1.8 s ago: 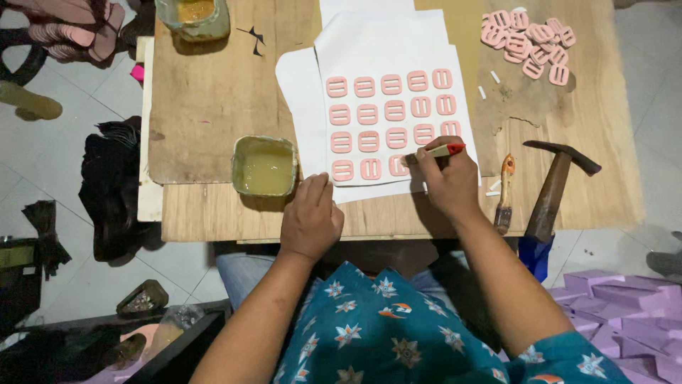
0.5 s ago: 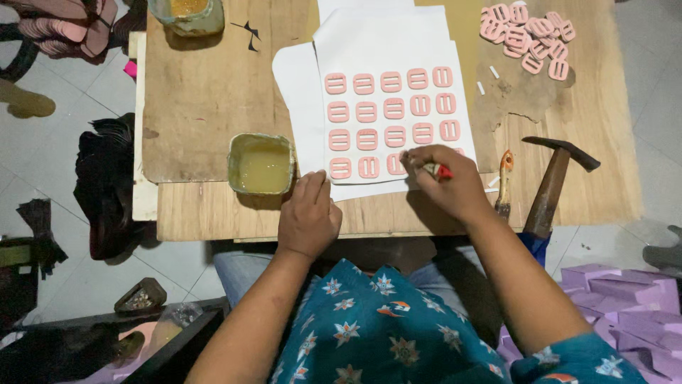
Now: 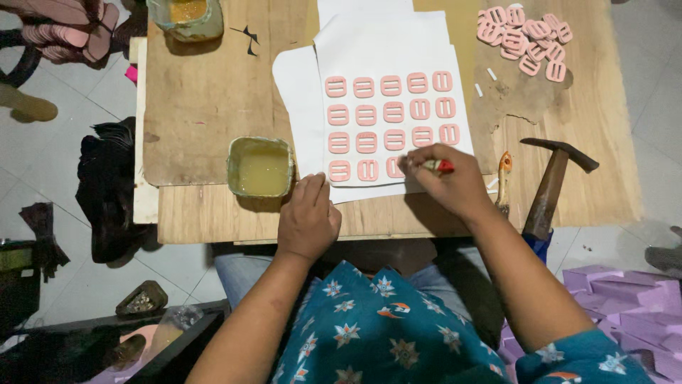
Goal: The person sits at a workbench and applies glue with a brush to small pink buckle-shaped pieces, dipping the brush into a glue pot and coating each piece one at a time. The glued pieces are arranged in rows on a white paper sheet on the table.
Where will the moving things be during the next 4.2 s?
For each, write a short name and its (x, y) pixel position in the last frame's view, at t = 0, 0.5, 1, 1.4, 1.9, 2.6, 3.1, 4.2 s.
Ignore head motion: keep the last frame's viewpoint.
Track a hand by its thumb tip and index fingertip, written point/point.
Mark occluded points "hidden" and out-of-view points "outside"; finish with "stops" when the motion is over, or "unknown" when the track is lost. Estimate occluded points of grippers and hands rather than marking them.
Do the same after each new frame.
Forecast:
glue brush with red-tipped handle: (428, 164) (274, 165) (406, 123) (426, 130) (415, 129) (424, 135) (404, 142) (396, 182)
left hand: (328, 204)/(327, 183) (341, 204)/(339, 184) (332, 204)/(330, 182) (330, 204)/(328, 182) (332, 205)/(327, 184) (366, 192)/(367, 171) (356, 155)/(362, 146) (354, 157)/(362, 147)
right hand: (415, 168)/(415, 161) (272, 174)/(268, 159) (394, 122)/(396, 126) (411, 135)/(424, 131) (402, 137)/(415, 132) (413, 139)/(421, 135) (394, 148)/(399, 143) (384, 189)/(384, 175)

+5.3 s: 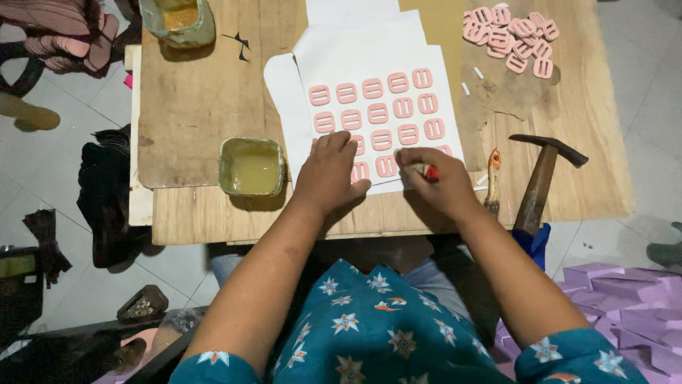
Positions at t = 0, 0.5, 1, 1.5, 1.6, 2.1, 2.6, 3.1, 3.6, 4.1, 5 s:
glue brush with red-tipped handle: (420, 169) (404, 185) (413, 177) (398, 170) (393, 159) (358, 136) (275, 156) (452, 108) (415, 142) (420, 183) (410, 189)
left hand: (365, 185)/(354, 145) (364, 184)/(355, 145) (364, 185)/(355, 145) (364, 186)/(356, 145) (365, 187)/(357, 144) (370, 177)/(363, 143) (361, 161)/(356, 131) (372, 184)/(356, 142) (369, 187)/(353, 143) (369, 186)/(354, 142) (370, 193)/(354, 141)
right hand: (407, 170)/(405, 156) (391, 187)/(390, 178) (399, 180)/(403, 176) (382, 172)/(390, 168) (382, 163)/(383, 162) (357, 144)/(349, 135) (260, 162)/(259, 143) (426, 111)/(429, 111) (398, 152)/(413, 148) (404, 185)/(405, 173) (395, 191)/(394, 179)

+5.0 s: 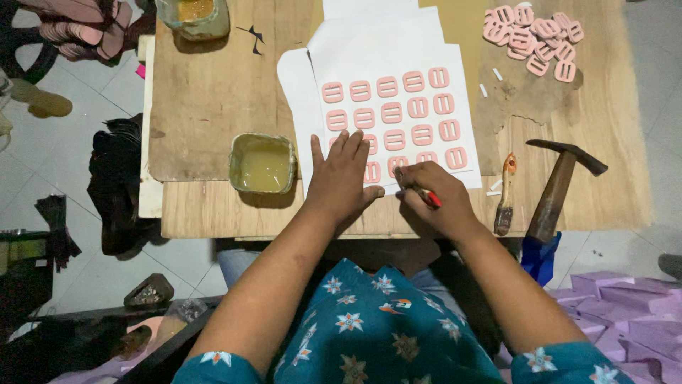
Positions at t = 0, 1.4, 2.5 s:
glue brush with red-tipped handle: (421, 192) (406, 189) (442, 168)
right hand: (405, 193)/(404, 181) (392, 193)/(393, 179) (424, 167)/(432, 173)

